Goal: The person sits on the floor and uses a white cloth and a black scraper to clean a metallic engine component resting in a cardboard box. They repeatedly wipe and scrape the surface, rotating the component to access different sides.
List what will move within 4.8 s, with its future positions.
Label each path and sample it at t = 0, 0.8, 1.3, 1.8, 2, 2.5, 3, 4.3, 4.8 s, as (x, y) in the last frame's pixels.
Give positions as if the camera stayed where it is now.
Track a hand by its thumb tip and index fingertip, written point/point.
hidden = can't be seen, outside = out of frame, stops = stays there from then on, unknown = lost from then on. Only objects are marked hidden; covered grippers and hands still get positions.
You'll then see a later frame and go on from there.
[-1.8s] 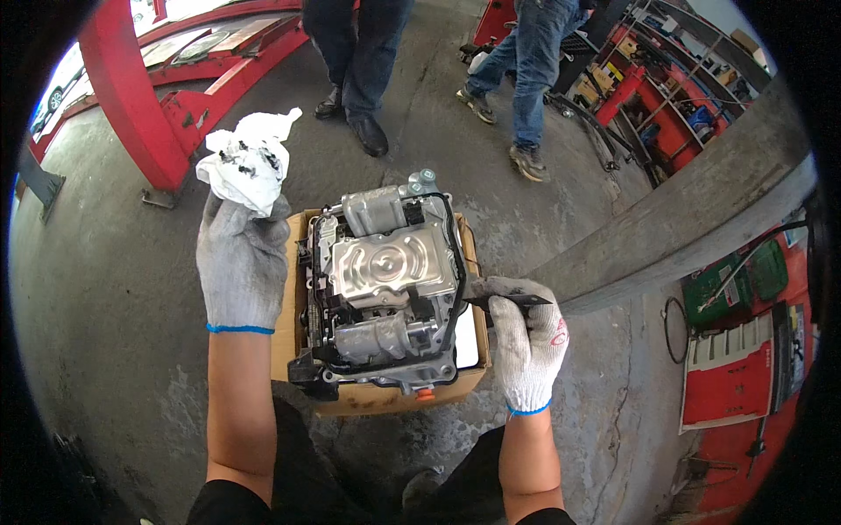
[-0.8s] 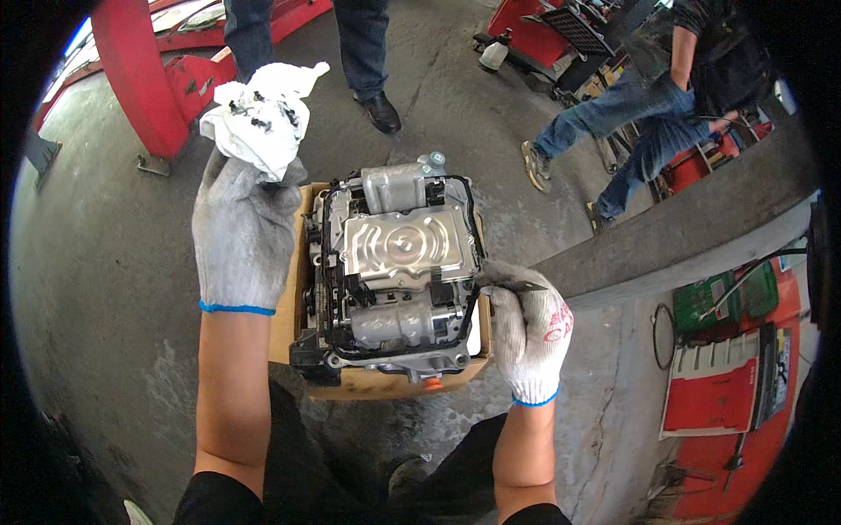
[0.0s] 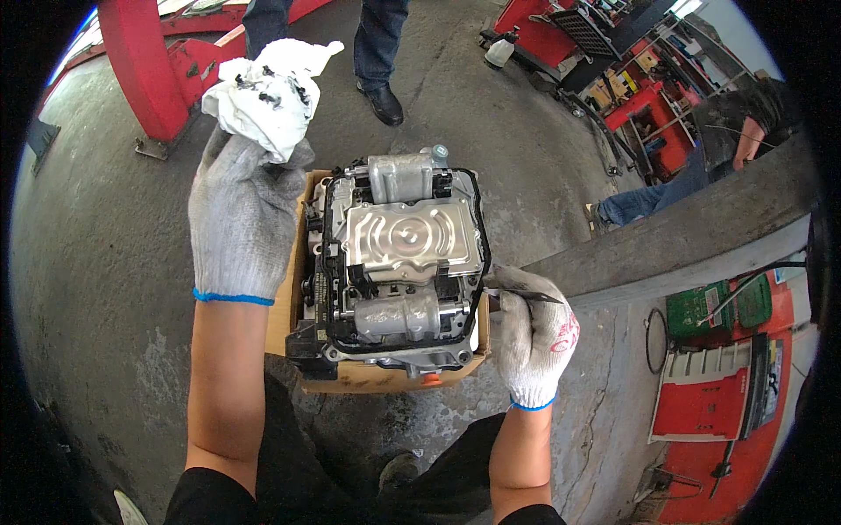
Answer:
flat black scraper blade: (522, 294) (519, 303) (520, 306) (534, 307) (533, 319) (521, 301) (511, 313) (514, 327) (520, 315)
right hand: (505, 294)/(505, 277) (501, 305)/(500, 292) (499, 310)/(498, 295) (518, 308)/(518, 288) (518, 319)/(519, 300) (507, 306)/(502, 290) (493, 318)/(491, 299) (488, 332)/(487, 315) (501, 317)/(498, 306)

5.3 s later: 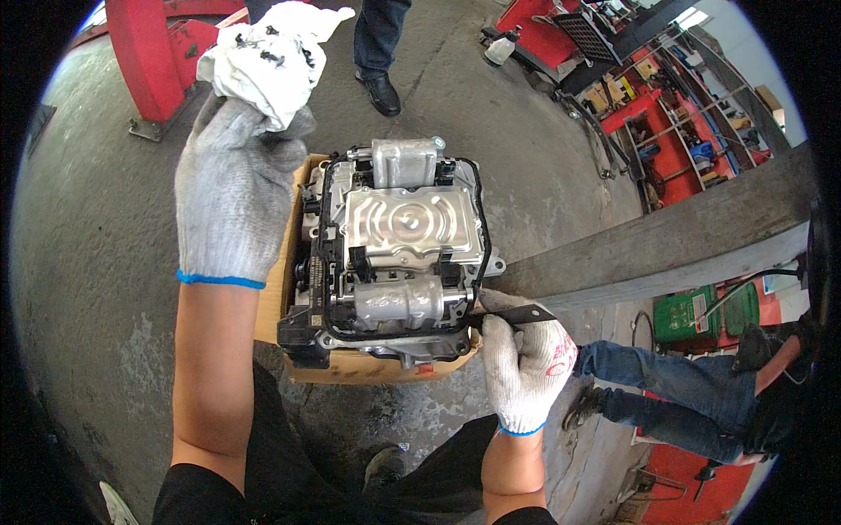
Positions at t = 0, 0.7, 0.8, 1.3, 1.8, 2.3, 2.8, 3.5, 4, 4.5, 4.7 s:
stained white cloth: (268, 62) (241, 62) (235, 64) (237, 65) (233, 65) (229, 64) (324, 105) (339, 135) (346, 132) (397, 103) (379, 98)
flat black scraper blade: (511, 315) (512, 341) (510, 342) (512, 347) (506, 353) (565, 359) (586, 240) (358, 280) (358, 296) (422, 271) (408, 275)
left hand: (245, 86)/(260, 68) (226, 82)/(243, 63) (221, 83)/(238, 63) (216, 90)/(233, 72) (220, 83)/(236, 66) (217, 84)/(233, 65) (288, 114)/(332, 96) (310, 126)/(369, 113) (306, 137)/(366, 119) (347, 151)/(398, 115) (352, 176)/(385, 112)
right hand: (485, 322)/(489, 306) (488, 340)/(492, 322) (487, 342)/(491, 324) (494, 344)/(500, 323) (486, 348)/(496, 328) (554, 358)/(569, 338) (530, 225)/(557, 179) (351, 259)/(353, 189) (352, 276)/(355, 213) (404, 252)/(417, 181) (390, 248)/(399, 185)

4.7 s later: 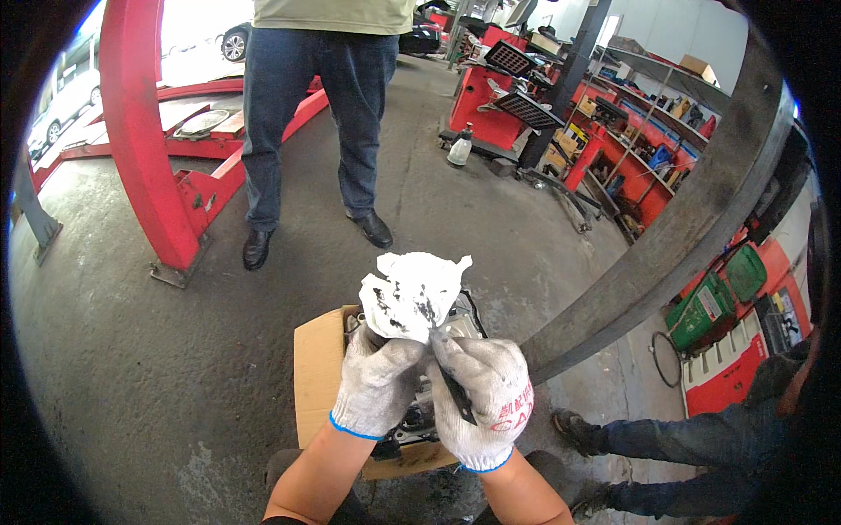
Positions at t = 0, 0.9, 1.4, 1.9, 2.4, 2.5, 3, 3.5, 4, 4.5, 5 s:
stained white cloth: (411, 294) (304, 251) (278, 240) (275, 236) (306, 242) (303, 239) (249, 305) (245, 315) (246, 320) (243, 328) (246, 335)
flat black scraper blade: (451, 381) (552, 373) (526, 419) (523, 403) (564, 325) (547, 317) (513, 293) (502, 297) (501, 286) (480, 274) (484, 281)
left hand: (415, 344)/(412, 295) (316, 293)/(307, 270) (286, 271)/(280, 255) (283, 268)/(280, 253) (310, 273)/(305, 258) (307, 273)/(299, 257) (270, 350)/(248, 327) (254, 341)/(245, 327) (252, 349)/(243, 334) (251, 362)/(242, 346) (253, 368)/(243, 351)
right hand: (437, 370)/(439, 345) (541, 376)/(542, 361) (517, 417)/(515, 405) (514, 403)/(513, 395) (555, 328)/(557, 342) (540, 317)/(540, 325) (509, 299)/(501, 290) (498, 301)/(490, 295) (495, 290)/(488, 284) (480, 281)/(473, 271) (482, 289)/(478, 279)

